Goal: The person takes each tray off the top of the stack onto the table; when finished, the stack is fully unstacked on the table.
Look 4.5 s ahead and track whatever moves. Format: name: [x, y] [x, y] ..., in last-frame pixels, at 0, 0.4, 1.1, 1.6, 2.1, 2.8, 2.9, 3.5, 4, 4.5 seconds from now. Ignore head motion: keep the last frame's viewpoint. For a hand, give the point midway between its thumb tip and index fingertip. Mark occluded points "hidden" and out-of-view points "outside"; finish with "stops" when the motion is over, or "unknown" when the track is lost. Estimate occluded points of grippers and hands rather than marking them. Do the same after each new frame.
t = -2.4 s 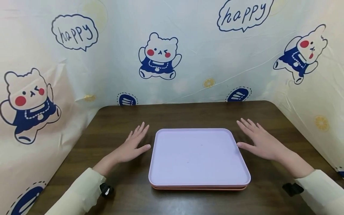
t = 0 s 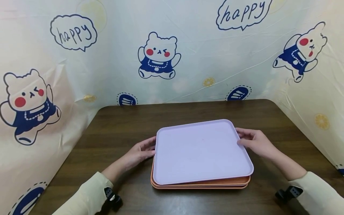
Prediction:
lavender plastic tray: [200, 152] [201, 150] [202, 134] [200, 118] [197, 112] [194, 111] stops
right hand: [232, 136] [232, 134] [232, 123] [230, 109] [223, 101] [218, 100] [218, 100] [217, 107] [217, 111] [216, 113]

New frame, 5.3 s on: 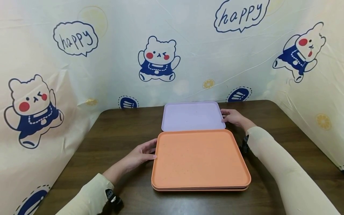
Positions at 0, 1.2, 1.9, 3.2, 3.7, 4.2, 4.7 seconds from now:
right hand: [217, 115] [220, 115] [228, 120] [233, 143] [232, 146] stops

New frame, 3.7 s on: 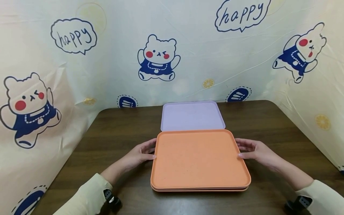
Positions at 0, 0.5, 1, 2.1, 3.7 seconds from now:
orange plastic tray: [198, 158] [198, 158] [198, 157] [200, 155] [208, 150]
right hand: [232, 147] [232, 149] [231, 149] [231, 140] [239, 136]

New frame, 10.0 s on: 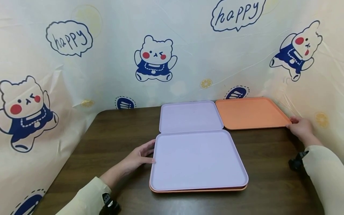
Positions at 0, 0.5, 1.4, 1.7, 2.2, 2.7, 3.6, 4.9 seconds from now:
right hand: [286, 122] [285, 124] [257, 131] [247, 133] [235, 140] [230, 145] [228, 147] [231, 139]

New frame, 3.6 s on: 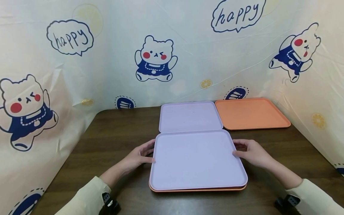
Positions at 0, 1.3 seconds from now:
right hand: [227, 147] [230, 139]

